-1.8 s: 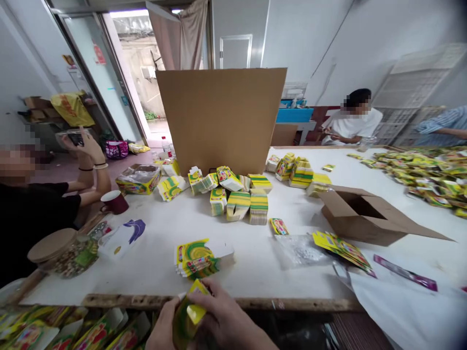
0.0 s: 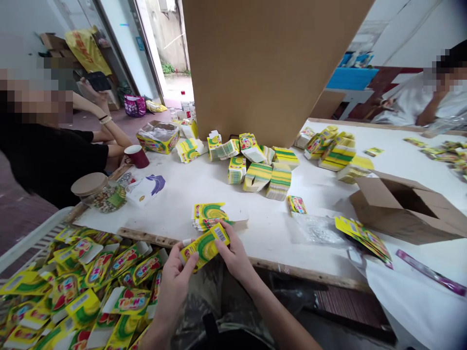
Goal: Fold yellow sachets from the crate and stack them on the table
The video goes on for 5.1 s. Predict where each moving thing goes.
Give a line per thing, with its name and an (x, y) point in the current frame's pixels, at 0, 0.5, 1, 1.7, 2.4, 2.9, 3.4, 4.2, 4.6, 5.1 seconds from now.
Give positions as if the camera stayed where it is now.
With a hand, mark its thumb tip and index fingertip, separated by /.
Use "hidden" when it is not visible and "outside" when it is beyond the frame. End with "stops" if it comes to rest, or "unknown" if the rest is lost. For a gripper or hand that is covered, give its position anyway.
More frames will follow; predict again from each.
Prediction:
yellow printed carton: (205, 246) (197, 254) (126, 260) stops
yellow printed carton: (210, 212) (210, 212) (213, 209) (185, 251) (197, 251) (200, 266) (211, 259) (207, 257) stops
left hand: (198, 251)/(193, 241) (186, 256)/(182, 247) unknown
right hand: (217, 239)/(215, 222) (213, 240)/(212, 222) (224, 219)/(224, 216) (191, 278)/(203, 257) (203, 256)/(213, 261) (212, 264)/(202, 256) (214, 249)/(206, 245) (215, 254)/(207, 237) (211, 264)/(202, 239) (212, 272)/(205, 263)

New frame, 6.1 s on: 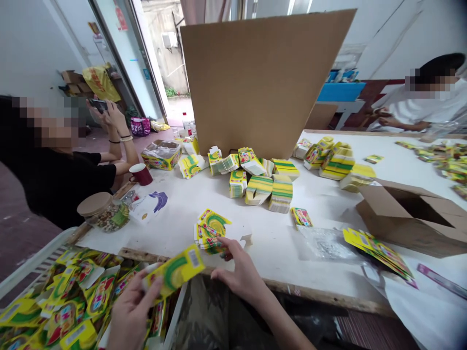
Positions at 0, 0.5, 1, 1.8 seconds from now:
yellow printed carton: (174, 271) (119, 308) hidden hidden
yellow printed carton: (215, 223) (213, 227) (179, 314) outside
left hand: (164, 276)/(156, 267) (136, 307)/(121, 298) (165, 310)/(182, 277) unknown
right hand: (213, 270)/(216, 239) (222, 240)/(220, 228) (201, 335)/(205, 314) outside

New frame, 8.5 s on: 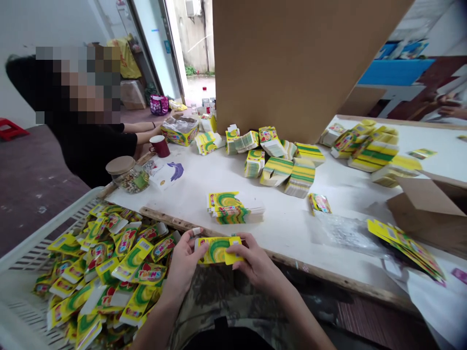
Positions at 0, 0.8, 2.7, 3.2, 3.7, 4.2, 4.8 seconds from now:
yellow printed carton: (219, 250) (209, 238) hidden hidden hidden hidden hidden
yellow printed carton: (225, 200) (225, 200) (225, 202) (233, 207) (235, 200) (205, 222) (227, 226)
left hand: (210, 241)/(201, 231) (194, 232)/(188, 226) unknown
right hand: (233, 262)/(227, 253) (223, 245)/(228, 220) (238, 209)/(239, 204) (242, 215)/(245, 208) (245, 215)/(253, 211) (214, 248)/(223, 233) (237, 234)/(230, 221)

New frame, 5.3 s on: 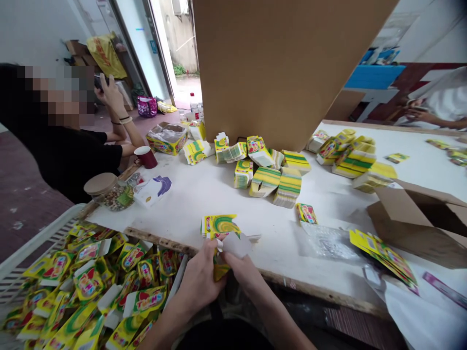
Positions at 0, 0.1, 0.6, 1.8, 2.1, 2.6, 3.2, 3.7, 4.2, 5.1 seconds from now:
yellow printed carton: (225, 255) (223, 254) (211, 254) (122, 264) hidden hidden hidden hidden hidden hidden
yellow printed carton: (220, 225) (220, 225) (220, 225) (220, 227) (221, 221) (193, 246) (210, 260) (224, 253) (212, 256) (119, 261)
left hand: (221, 269)/(220, 244) (220, 270)/(219, 241) (213, 262)/(207, 242) (144, 259)/(117, 248) (196, 263)/(187, 242) (182, 248)/(192, 237) (217, 284)/(210, 246) (224, 283)/(221, 250) (216, 271)/(209, 244) (135, 266)/(119, 256)
right hand: (220, 252)/(215, 238) (221, 249)/(215, 236) (222, 259)/(214, 236) (236, 232)/(236, 226) (235, 234)/(236, 230) (202, 269)/(208, 253) (227, 264)/(225, 246) (224, 253)/(216, 237) (223, 263)/(212, 248) (240, 233)/(238, 226)

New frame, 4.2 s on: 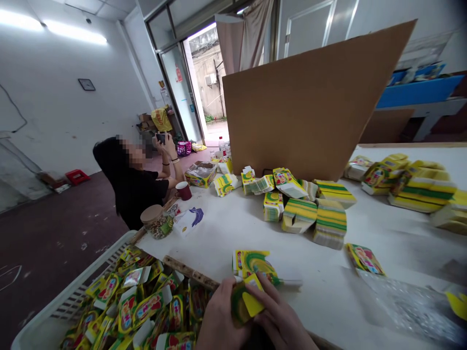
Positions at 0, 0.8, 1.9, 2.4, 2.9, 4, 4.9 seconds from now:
yellow printed carton: (247, 298) (160, 289) hidden hidden hidden hidden hidden
yellow printed carton: (253, 262) (254, 262) (228, 280) (237, 296) (254, 283) (246, 295) (161, 282)
left hand: (253, 320)/(243, 283) (173, 297)/(159, 284) (217, 286)/(226, 268) (231, 318)/(219, 258) (254, 299)/(241, 264) (250, 308)/(240, 277) (176, 289)/(158, 274)
right hand: (260, 311)/(246, 289) (276, 275)/(273, 265) (239, 312)/(241, 293) (259, 299)/(248, 296) (272, 284)/(260, 274) (258, 310)/(253, 272) (273, 276)/(271, 266)

